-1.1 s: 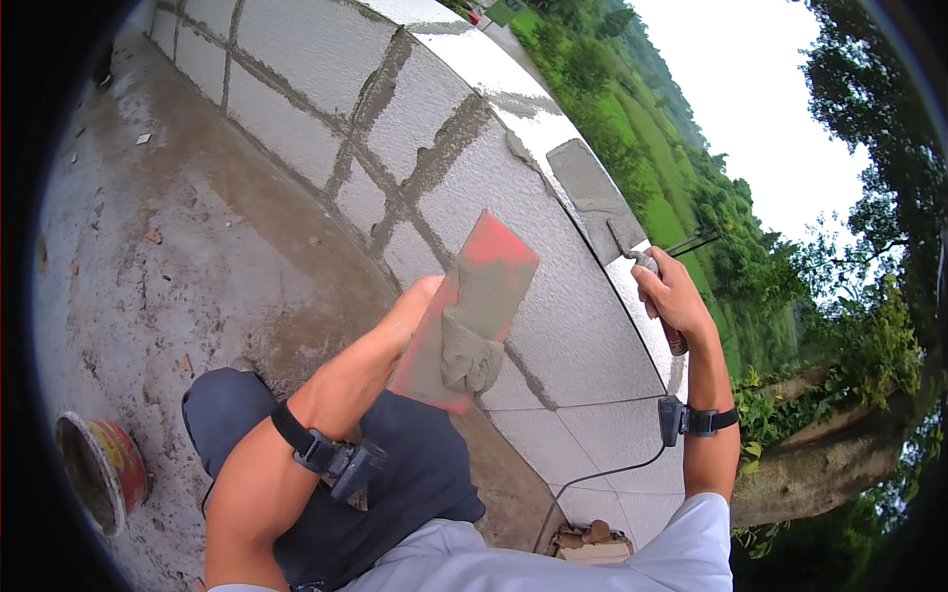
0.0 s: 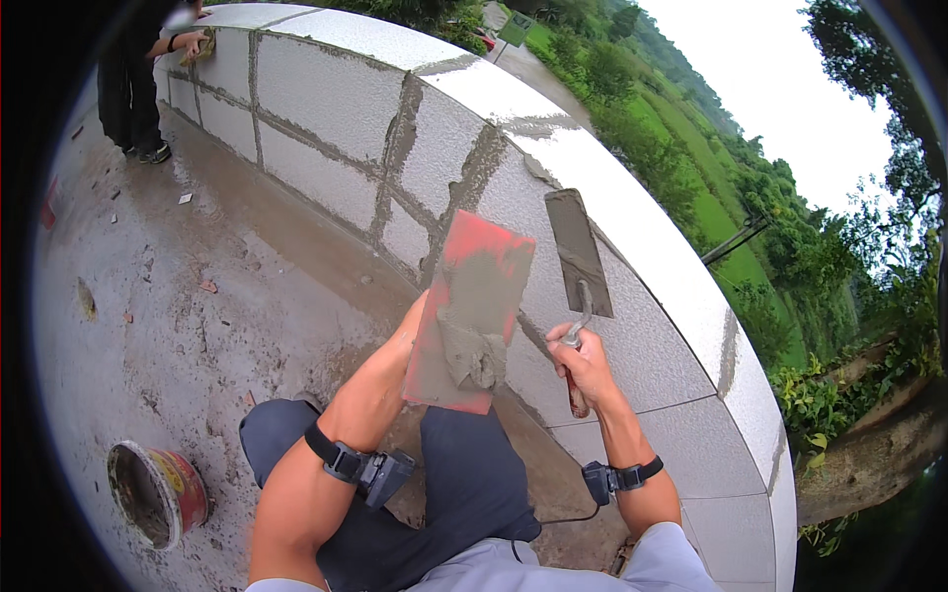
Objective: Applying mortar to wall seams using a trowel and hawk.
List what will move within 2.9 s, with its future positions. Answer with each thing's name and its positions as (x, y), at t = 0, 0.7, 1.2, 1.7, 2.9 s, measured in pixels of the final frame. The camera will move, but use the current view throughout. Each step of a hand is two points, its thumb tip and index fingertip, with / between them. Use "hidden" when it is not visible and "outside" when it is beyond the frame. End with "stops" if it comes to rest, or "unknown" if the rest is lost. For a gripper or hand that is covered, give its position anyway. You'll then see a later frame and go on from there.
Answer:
red plastic mortar hawk: (470, 311) (419, 344) (428, 352) (479, 341) (524, 355)
steel trowel with red handle: (581, 284) (509, 226) (576, 309) (587, 342) (606, 380)
left hand: (470, 280)/(491, 286) (408, 307)/(429, 305) (439, 310)/(456, 312) (481, 322)/(500, 333) (527, 326)/(539, 334)
right hand: (557, 341)/(557, 339) (464, 234)/(467, 244) (531, 316)/(530, 323) (600, 395)/(572, 414) (610, 419)/(620, 417)

